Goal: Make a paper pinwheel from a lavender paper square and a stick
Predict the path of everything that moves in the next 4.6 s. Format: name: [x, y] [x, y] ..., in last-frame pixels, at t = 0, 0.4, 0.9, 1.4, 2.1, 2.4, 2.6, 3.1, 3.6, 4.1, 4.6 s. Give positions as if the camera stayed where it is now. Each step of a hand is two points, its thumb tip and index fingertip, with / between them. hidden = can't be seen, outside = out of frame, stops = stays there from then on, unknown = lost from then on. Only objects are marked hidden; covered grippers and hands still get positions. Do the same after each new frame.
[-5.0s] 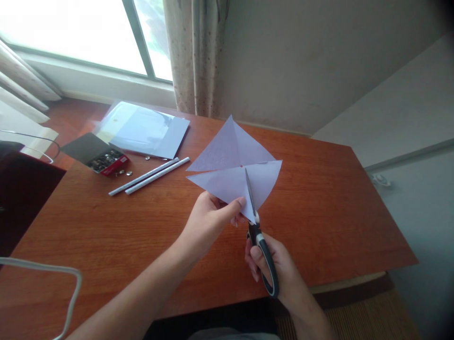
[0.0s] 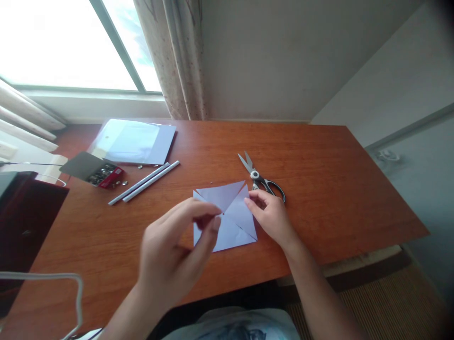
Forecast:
lavender paper square: [225, 215] [227, 223] [217, 221] [216, 219] [215, 218] [214, 219] [214, 219] [213, 219] [209, 216] [214, 220] [218, 218]
right hand: [245, 199]/[243, 200] [241, 196]/[236, 196] [240, 191]/[238, 194] [270, 195]/[270, 192] [261, 197]/[269, 190] [261, 195]/[269, 196] [263, 195]/[270, 195] [262, 196]/[270, 192] [262, 197]/[270, 192] [242, 195]/[244, 189] [239, 190]/[238, 192]

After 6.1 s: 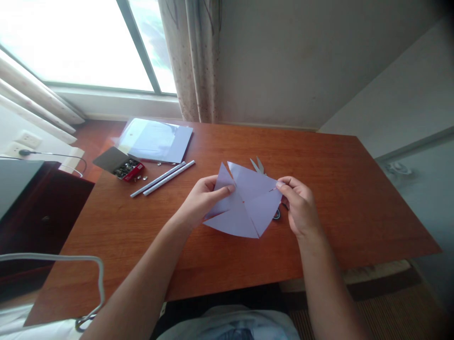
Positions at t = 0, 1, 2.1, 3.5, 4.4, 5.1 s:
lavender paper square: [243, 201] [243, 200] [237, 220] stops
left hand: [237, 188]/[237, 187] [233, 185]/[228, 176] [241, 191]/[240, 195] [238, 189]/[240, 186] [235, 187]/[237, 183] [241, 190]/[241, 195]
right hand: [275, 183]/[277, 187] [271, 184]/[269, 185] [253, 189]/[254, 179] [246, 193]/[247, 194] [249, 192]/[250, 192] [250, 189]/[251, 188]

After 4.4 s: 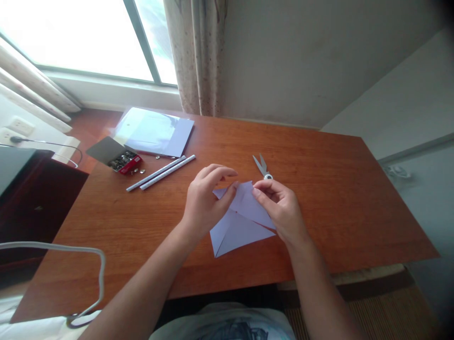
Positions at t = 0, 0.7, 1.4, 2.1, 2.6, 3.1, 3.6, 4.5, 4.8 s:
left hand: [237, 185]/[239, 180] [243, 188]/[243, 193] [245, 190]/[245, 195] [245, 192]/[245, 196] [245, 192]/[246, 195] [244, 192]/[246, 194] [245, 191]/[246, 194] [249, 191]/[247, 194] [248, 192]/[247, 193]
right hand: [251, 190]/[253, 190] [253, 187]/[253, 186] [248, 188]/[246, 190] [249, 187]/[247, 192] [248, 189]/[248, 192] [247, 192]/[247, 192] [251, 190]/[248, 192] [251, 194]/[241, 190] [254, 191]/[247, 189]

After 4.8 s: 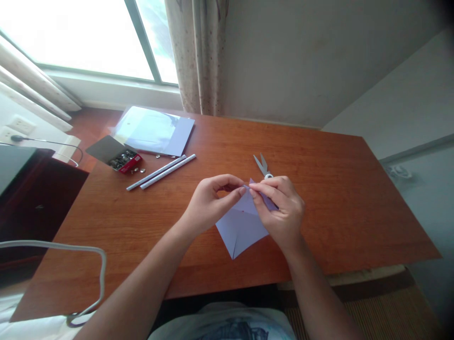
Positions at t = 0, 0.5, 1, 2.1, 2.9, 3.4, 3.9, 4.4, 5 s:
lavender paper square: [243, 214] [243, 213] [241, 216] [242, 216] [238, 216] [243, 213] [242, 207] [247, 222] [248, 225]
black and white scissors: [269, 177] [269, 177] [269, 177] [269, 179] [275, 179] [283, 171] [308, 228] [301, 207] [297, 184]
left hand: [249, 191]/[248, 193] [249, 191]/[247, 194] [250, 192]/[248, 195] [246, 191]/[245, 194] [246, 191]/[244, 195] [250, 195]/[251, 196] [245, 190]/[250, 190] [251, 200]/[251, 203] [253, 199]/[250, 203]
right hand: [255, 191]/[248, 188] [254, 191]/[251, 187] [253, 191]/[250, 193] [274, 198]/[280, 195] [272, 211]/[261, 211] [276, 196]/[272, 201] [340, 267]/[305, 267] [309, 228]/[316, 207] [283, 213]/[291, 199]

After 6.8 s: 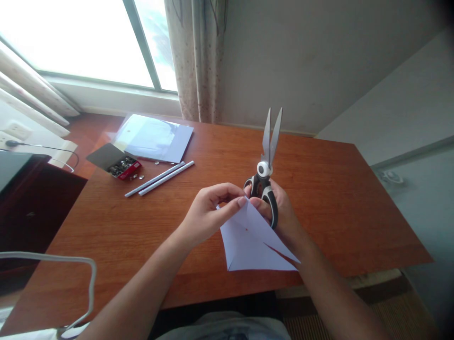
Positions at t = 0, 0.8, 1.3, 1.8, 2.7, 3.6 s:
lavender paper square: [248, 232] [244, 220] [243, 221] [242, 225] [240, 225] [236, 207]
black and white scissors: [264, 172] [256, 180] [267, 177] [273, 191] [301, 189] [303, 231]
left hand: [248, 201]/[247, 205] [244, 193]/[239, 194] [245, 193]/[239, 195] [247, 196]/[241, 201] [243, 193]/[239, 198] [233, 190]/[236, 188]
right hand: [246, 201]/[250, 193] [256, 194]/[266, 192] [266, 196]/[268, 195] [264, 227]/[266, 215] [288, 213]/[282, 212] [358, 275]/[298, 270]

